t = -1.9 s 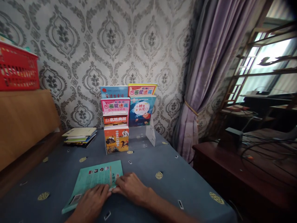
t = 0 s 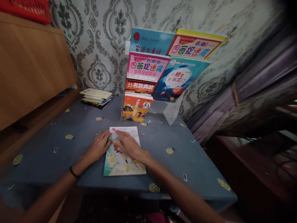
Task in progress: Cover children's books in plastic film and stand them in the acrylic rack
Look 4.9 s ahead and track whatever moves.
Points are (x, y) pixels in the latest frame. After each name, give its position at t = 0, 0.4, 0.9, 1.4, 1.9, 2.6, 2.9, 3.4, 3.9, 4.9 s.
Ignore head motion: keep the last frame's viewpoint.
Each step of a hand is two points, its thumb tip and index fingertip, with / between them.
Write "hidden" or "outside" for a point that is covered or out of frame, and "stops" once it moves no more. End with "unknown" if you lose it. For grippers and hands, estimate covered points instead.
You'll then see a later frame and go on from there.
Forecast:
left hand: (110, 141)/(112, 134) (110, 141)/(112, 135) (121, 132)/(125, 131) (125, 130)/(131, 130) (123, 124)/(126, 125) (127, 133)/(130, 130) (116, 134)/(118, 127) (116, 134)/(118, 128) (112, 132)/(114, 125) (116, 129)/(116, 130)
right hand: (114, 140)/(115, 132) (113, 137)/(116, 127) (133, 131)/(129, 125) (141, 158)/(132, 154) (93, 182)/(90, 164) (125, 174)/(124, 158) (125, 176)/(124, 159) (126, 137)/(127, 129) (127, 136)/(129, 128) (129, 132)/(130, 125)

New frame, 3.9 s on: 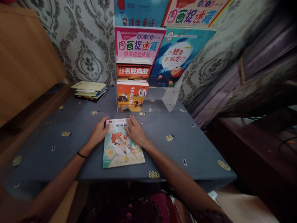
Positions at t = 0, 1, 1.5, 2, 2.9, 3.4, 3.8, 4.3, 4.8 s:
white and teal Journey to the West book: (122, 142) (121, 141) (124, 142) (124, 143) (125, 133) (122, 134) (127, 132) (147, 120) (185, 71)
right hand: (124, 127)/(126, 119) (125, 124)/(127, 116) (104, 152)/(108, 134) (132, 137)/(137, 125) (142, 125)/(138, 124) unknown

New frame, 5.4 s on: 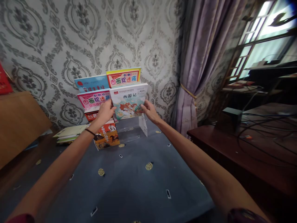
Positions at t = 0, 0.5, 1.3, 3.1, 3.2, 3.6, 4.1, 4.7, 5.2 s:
white and teal Journey to the West book: (129, 102) (129, 108) (129, 113) (132, 116) (131, 115) (128, 113) (127, 75) (102, 87) (99, 94)
left hand: (115, 108)/(116, 104) (116, 109)/(117, 103) (116, 105)/(116, 102) (96, 106)/(98, 104) (96, 107)/(98, 106) (91, 106)/(96, 104) (90, 106)/(94, 100) (88, 108)/(87, 102) (86, 107)/(88, 106)
right hand: (140, 105)/(138, 102) (140, 109)/(138, 107) (139, 114)/(139, 114) (135, 116)/(137, 114) (135, 116)/(137, 114) (132, 113)/(135, 111) (132, 83)/(135, 81) (107, 91)/(111, 89) (105, 98)/(108, 94)

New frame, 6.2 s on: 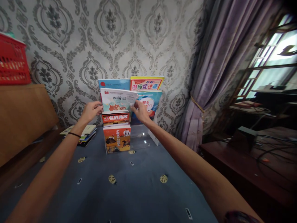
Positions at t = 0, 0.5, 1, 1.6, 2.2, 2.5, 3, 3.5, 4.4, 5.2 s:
left hand: (103, 107)/(103, 107) (103, 106)/(102, 106) (103, 108)/(102, 110) (103, 109)/(102, 111) (102, 107)/(100, 100) (102, 103)/(103, 92) (102, 103)/(103, 93) (102, 102)/(104, 93) (102, 103)/(103, 93) (100, 103)/(100, 93)
right hand: (131, 107)/(131, 106) (131, 107)/(130, 107) (130, 108)/(130, 109) (132, 107)/(130, 107) (132, 106)/(130, 104) (132, 106)/(131, 96) (132, 106)/(130, 100) (133, 110)/(132, 104) (136, 113)/(132, 107) (157, 102)/(155, 92)

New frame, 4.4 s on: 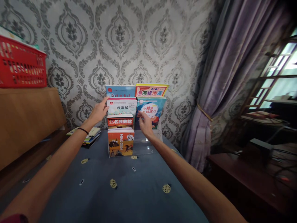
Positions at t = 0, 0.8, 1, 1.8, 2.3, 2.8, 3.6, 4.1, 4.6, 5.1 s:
cream and green Three Kingdoms book: (90, 131) (90, 131) (90, 131) (90, 131) (87, 131) (87, 132) (87, 139) (92, 175) (97, 190) (96, 190)
left hand: (108, 107)/(109, 97) (106, 107)/(107, 97) (103, 112)/(103, 103) (89, 137)/(93, 135) (94, 136)/(94, 132) (93, 136)/(92, 134) (78, 152)/(84, 147) (93, 199)/(96, 196) (101, 191)/(105, 177) (83, 176)/(88, 166)
right hand: (140, 119)/(137, 112) (161, 109)/(159, 98) (160, 113)/(158, 104) (138, 138)/(137, 134) (135, 156)/(135, 155) (132, 156)/(132, 157) (134, 158)/(131, 158) (132, 159)/(129, 159) (110, 184)/(105, 176) (87, 199)/(91, 179)

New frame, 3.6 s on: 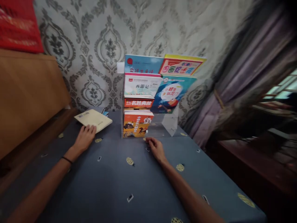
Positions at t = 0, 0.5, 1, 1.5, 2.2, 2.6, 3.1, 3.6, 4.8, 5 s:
cream and green Three Kingdoms book: (93, 120) (103, 153) (109, 165) (107, 164) (107, 163) (105, 165) (105, 159) (119, 154) (128, 173) (127, 172)
left hand: (90, 133)/(95, 129) (113, 175)/(114, 172) (119, 169)/(121, 157) (99, 155)/(101, 146) (102, 161)/(102, 152) (119, 195)/(121, 167) (116, 179)/(114, 176) (118, 157)/(110, 171) (116, 166)/(117, 156) (117, 167)/(118, 154)
right hand: (148, 141)/(144, 140) (146, 142)/(142, 141) (128, 164)/(122, 156) (108, 175)/(107, 158) (122, 165)/(123, 151) (124, 167)/(123, 154) (134, 162)/(127, 165) (140, 168)/(139, 160) (131, 171)/(128, 160) (111, 173)/(111, 155)

